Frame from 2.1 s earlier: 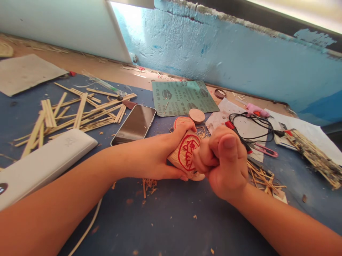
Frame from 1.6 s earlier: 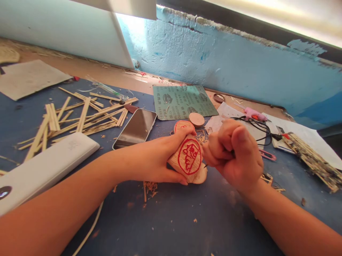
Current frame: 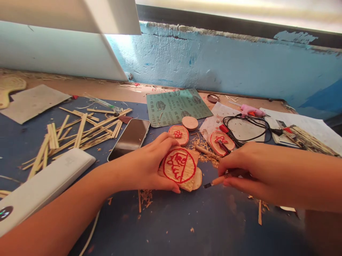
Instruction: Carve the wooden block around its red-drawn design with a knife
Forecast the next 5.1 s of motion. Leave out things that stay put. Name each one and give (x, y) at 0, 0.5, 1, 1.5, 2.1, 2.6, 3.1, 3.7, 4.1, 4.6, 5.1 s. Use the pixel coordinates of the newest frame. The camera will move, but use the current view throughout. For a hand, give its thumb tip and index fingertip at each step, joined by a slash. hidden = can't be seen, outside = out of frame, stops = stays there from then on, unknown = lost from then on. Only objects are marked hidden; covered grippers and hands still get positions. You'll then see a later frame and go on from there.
wooden-handled carving knife: (220, 180) (215, 182) (216, 181) (214, 183) (213, 181) (213, 181) (213, 183) (211, 183) (212, 183) (214, 181) (212, 184)
left hand: (181, 194)/(181, 149) (187, 195)/(188, 145) (190, 191)/(189, 148) (190, 192)/(189, 152) (191, 190)/(189, 151) stops
right hand: (221, 183)/(231, 188) (224, 188)/(207, 192) (230, 186)/(208, 179) (231, 188)/(209, 181) (227, 184)/(204, 180) (227, 184)/(205, 180) (221, 185)/(205, 185) (233, 188)/(206, 182) (217, 183)/(209, 195) (227, 181)/(205, 177) (222, 187)/(205, 182)

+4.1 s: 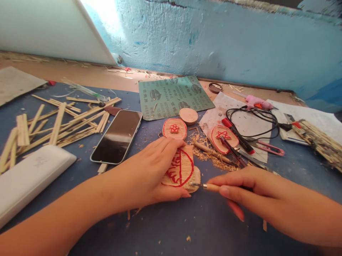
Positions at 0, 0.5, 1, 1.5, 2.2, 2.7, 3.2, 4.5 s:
wooden-handled carving knife: (214, 188) (215, 185) (213, 189) (216, 187) (195, 184) hidden hidden (205, 149)
right hand: (220, 190)/(209, 201) (231, 187)/(205, 180) (225, 194)/(205, 186) (245, 198)/(214, 190) (219, 206)/(226, 221) unknown

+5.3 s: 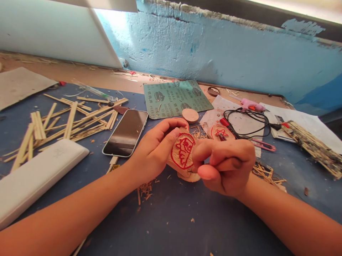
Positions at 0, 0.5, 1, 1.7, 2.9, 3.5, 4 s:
wooden-handled carving knife: (220, 165) (212, 149) (207, 144) (201, 138) hidden (205, 155) (208, 136)
right hand: (199, 175)/(219, 177) (189, 151)/(202, 154) unknown

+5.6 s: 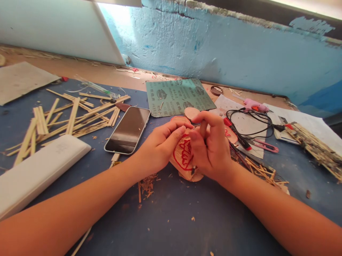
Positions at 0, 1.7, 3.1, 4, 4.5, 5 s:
wooden-handled carving knife: (201, 137) (213, 154) hidden (208, 150) (206, 145) (209, 161)
left hand: (191, 128)/(196, 133) (187, 124)/(195, 130) (188, 122)/(195, 129) (189, 123)/(196, 130) (194, 130)/(201, 126) (188, 124)/(194, 129)
right hand: (193, 137)/(192, 124) (189, 156)/(195, 156) unknown

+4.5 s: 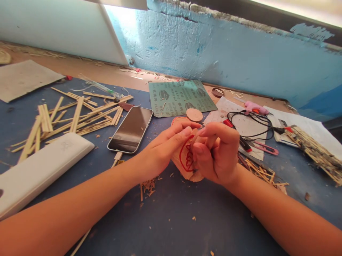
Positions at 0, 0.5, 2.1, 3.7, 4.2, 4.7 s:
wooden-handled carving knife: (208, 145) (211, 160) hidden (210, 137) (201, 140) (201, 136)
left hand: (197, 130)/(203, 127) (191, 124)/(197, 129) stops
right hand: (194, 150)/(199, 136) (191, 159)/(192, 158) (188, 157)/(194, 158) (199, 131)/(205, 124) (191, 141)/(192, 134) (192, 136)/(191, 125)

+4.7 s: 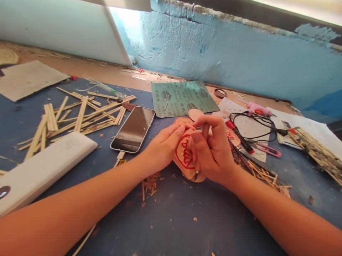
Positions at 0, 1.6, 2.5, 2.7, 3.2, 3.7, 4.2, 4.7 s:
wooden-handled carving knife: (204, 137) hidden hidden (199, 138) (214, 146) (194, 138) (214, 154) (196, 140)
left hand: (192, 126)/(198, 131) (191, 126)/(197, 130) (190, 125)/(197, 131) (192, 128)/(199, 133) (192, 126)/(199, 132) (192, 129)/(197, 139) (189, 124)/(196, 129) (189, 125)/(197, 131)

